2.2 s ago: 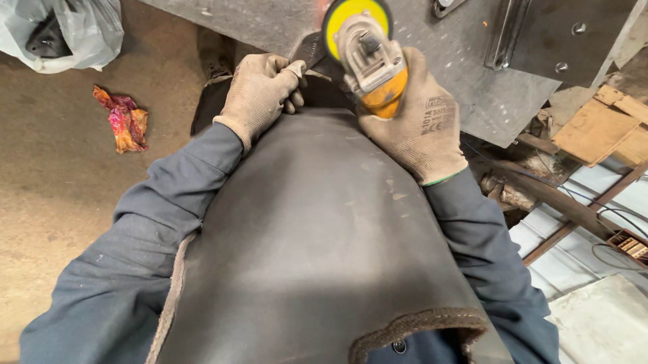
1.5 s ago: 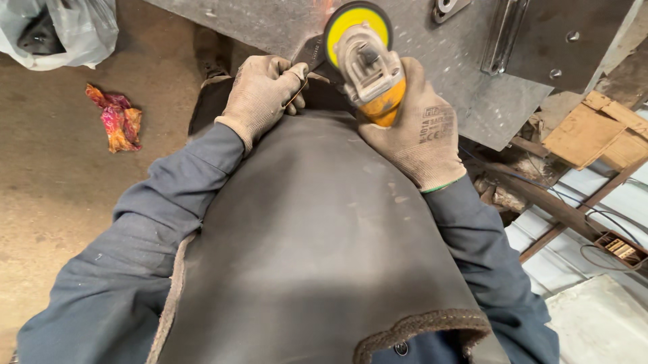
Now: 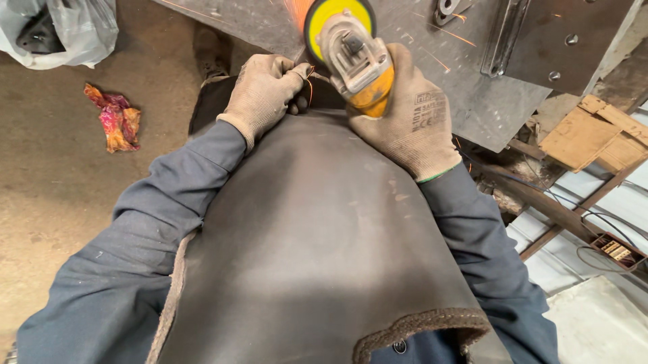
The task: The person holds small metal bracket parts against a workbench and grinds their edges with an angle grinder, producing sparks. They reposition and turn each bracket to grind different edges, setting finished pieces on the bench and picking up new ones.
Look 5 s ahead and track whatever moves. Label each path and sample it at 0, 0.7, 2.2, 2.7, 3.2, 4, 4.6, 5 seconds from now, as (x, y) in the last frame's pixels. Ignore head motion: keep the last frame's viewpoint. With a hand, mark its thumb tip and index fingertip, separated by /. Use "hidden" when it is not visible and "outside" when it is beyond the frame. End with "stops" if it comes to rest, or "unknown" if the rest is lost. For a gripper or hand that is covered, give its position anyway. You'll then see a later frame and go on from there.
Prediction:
yellow DeWalt angle grinder: (356, 63) (357, 56) (463, 102) (451, 98) (416, 83) (366, 48) (363, 52) (355, 58)
small flat metal bracket: (304, 61) (306, 60) (305, 23) (298, 34) (289, 48) (296, 51) stops
left hand: (309, 66)/(308, 89) (307, 66)/(310, 84) (286, 12)/(288, 0) (279, 61)/(251, 83) (273, 67)/(277, 78) (285, 65)/(283, 82) stops
right hand: (351, 104)/(384, 48) (354, 103)/(386, 41) (438, 111)/(468, 77) (422, 113)/(454, 79) (390, 115)/(427, 74) (359, 97)/(395, 30) (358, 102)/(391, 35) (358, 107)/(385, 43)

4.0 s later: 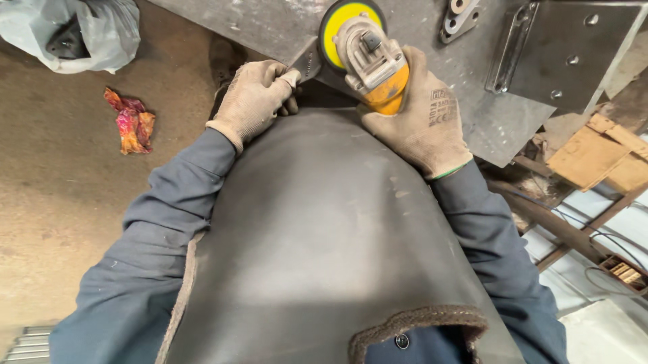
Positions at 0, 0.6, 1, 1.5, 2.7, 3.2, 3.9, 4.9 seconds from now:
yellow DeWalt angle grinder: (373, 63) (370, 66) (362, 71) (373, 64) (367, 58) (352, 61) (372, 55) (365, 76)
right hand: (365, 108)/(400, 46) (364, 113)/(396, 51) (363, 118)/(391, 58) (366, 107)/(401, 49) (359, 100)/(394, 46) (354, 110)/(381, 46) (364, 103)/(398, 46) (361, 120)/(394, 61)

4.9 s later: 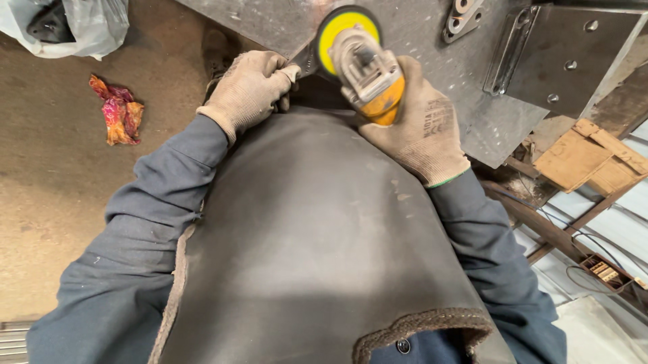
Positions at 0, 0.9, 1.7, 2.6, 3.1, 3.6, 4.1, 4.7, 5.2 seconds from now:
yellow DeWalt angle grinder: (367, 73) (369, 77) (379, 63) (379, 71) (410, 73) (510, 106) (475, 98) (362, 64) (361, 54)
right hand: (361, 118)/(396, 58) (364, 122)/(396, 64) (370, 111)/(405, 49) (373, 118)/(407, 57) (383, 102)/(420, 50) (553, 122)/(481, 87) (476, 115)/(458, 72) (363, 114)/(390, 51) (355, 98)/(391, 37)

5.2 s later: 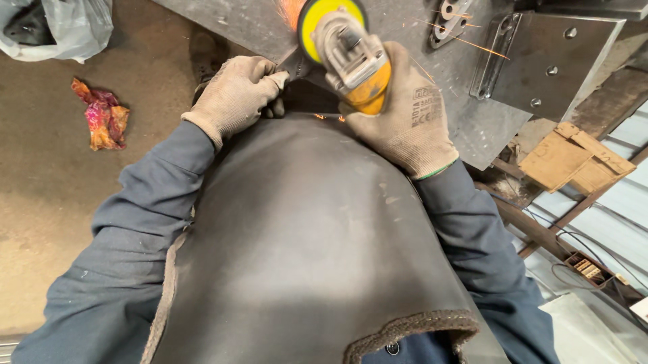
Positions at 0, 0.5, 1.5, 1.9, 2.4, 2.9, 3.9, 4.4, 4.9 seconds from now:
yellow DeWalt angle grinder: (350, 59) (349, 63) (460, 81) (528, 133) (515, 137) (516, 136) (497, 190) (499, 173) (505, 174)
small flat metal bracket: (295, 65) (294, 65) (316, 67) (399, 114) (421, 141) outside outside stops
left hand: (283, 77)/(280, 95) (285, 76)/(279, 94) (297, 88)/(302, 101) (338, 146)/(342, 155) (345, 164)/(343, 169) outside unknown
right hand: (345, 103)/(379, 42) (345, 107)/(377, 49) (441, 99)/(473, 50) (543, 134)/(514, 113) (530, 141)/(508, 120) (526, 142)/(504, 125) (509, 194)/(495, 176) (515, 179)/(502, 163) (513, 180)/(499, 160)

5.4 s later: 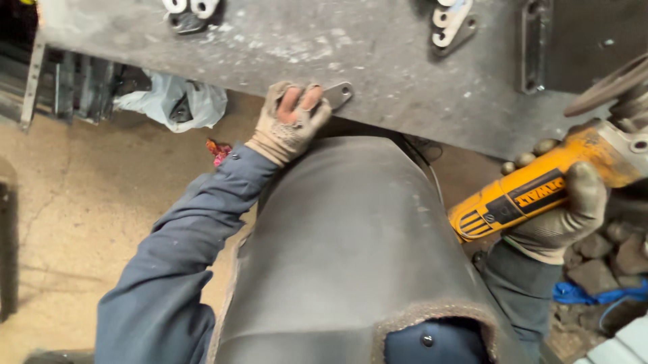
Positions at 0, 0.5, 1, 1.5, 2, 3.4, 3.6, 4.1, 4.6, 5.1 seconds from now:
yellow DeWalt angle grinder: (567, 170) (550, 155) (446, 114) (366, 94) (355, 103) (369, 87) (349, 95) (342, 87) (345, 81) (369, 80)
small flat metal bracket: (333, 98) (312, 94) (309, 93) (315, 94) (311, 97) (317, 93) (312, 97) (314, 96) (318, 95) (319, 92)
left hand: (323, 120)/(327, 101) (304, 95)/(299, 96) (299, 105)/(303, 112) (306, 107)/(310, 117) (307, 107)/(309, 122) (309, 105)/(311, 121) (309, 106)/(309, 122) (311, 107)/(307, 118) (312, 104)/(307, 112) (310, 104)/(313, 120)
right hand: (577, 171)/(557, 154) (560, 156)/(544, 143) (420, 137)/(455, 83) (365, 136)/(391, 82) (366, 147)/(378, 90) (362, 127)/(389, 73) (356, 136)/(371, 81) (342, 121)/(360, 72) (341, 119)/(363, 69) (368, 120)/(390, 71)

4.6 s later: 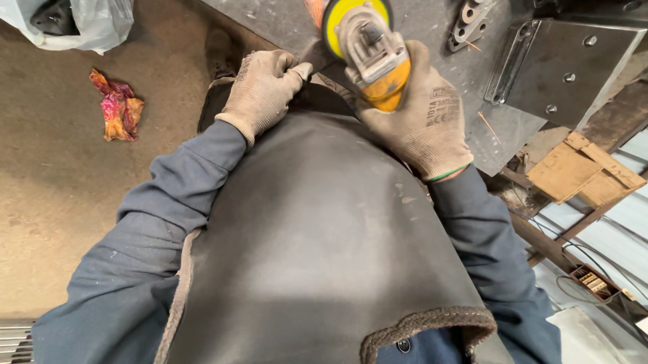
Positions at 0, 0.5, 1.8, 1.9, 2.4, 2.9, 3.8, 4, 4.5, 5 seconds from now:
yellow DeWalt angle grinder: (373, 53) (397, 58) (367, 76) (380, 71) (397, 71) (384, 64) (362, 61) (371, 51) (360, 59) (392, 61)
left hand: (308, 65)/(293, 73) (306, 64)/(302, 84) (305, 65)/(299, 84) (305, 66)/(299, 84) (304, 66)/(299, 85) (305, 65)/(300, 83) (309, 64)/(294, 78) (307, 67)/(293, 75) (308, 65)/(292, 76) (306, 66)/(301, 84)
right hand: (355, 93)/(398, 45) (383, 101)/(424, 55) (363, 119)/(398, 68) (364, 112)/(407, 62) (377, 111)/(421, 66) (363, 104)/(410, 56) (353, 103)/(390, 47) (354, 91)/(396, 40) (348, 95)/(388, 46) (373, 100)/(418, 57)

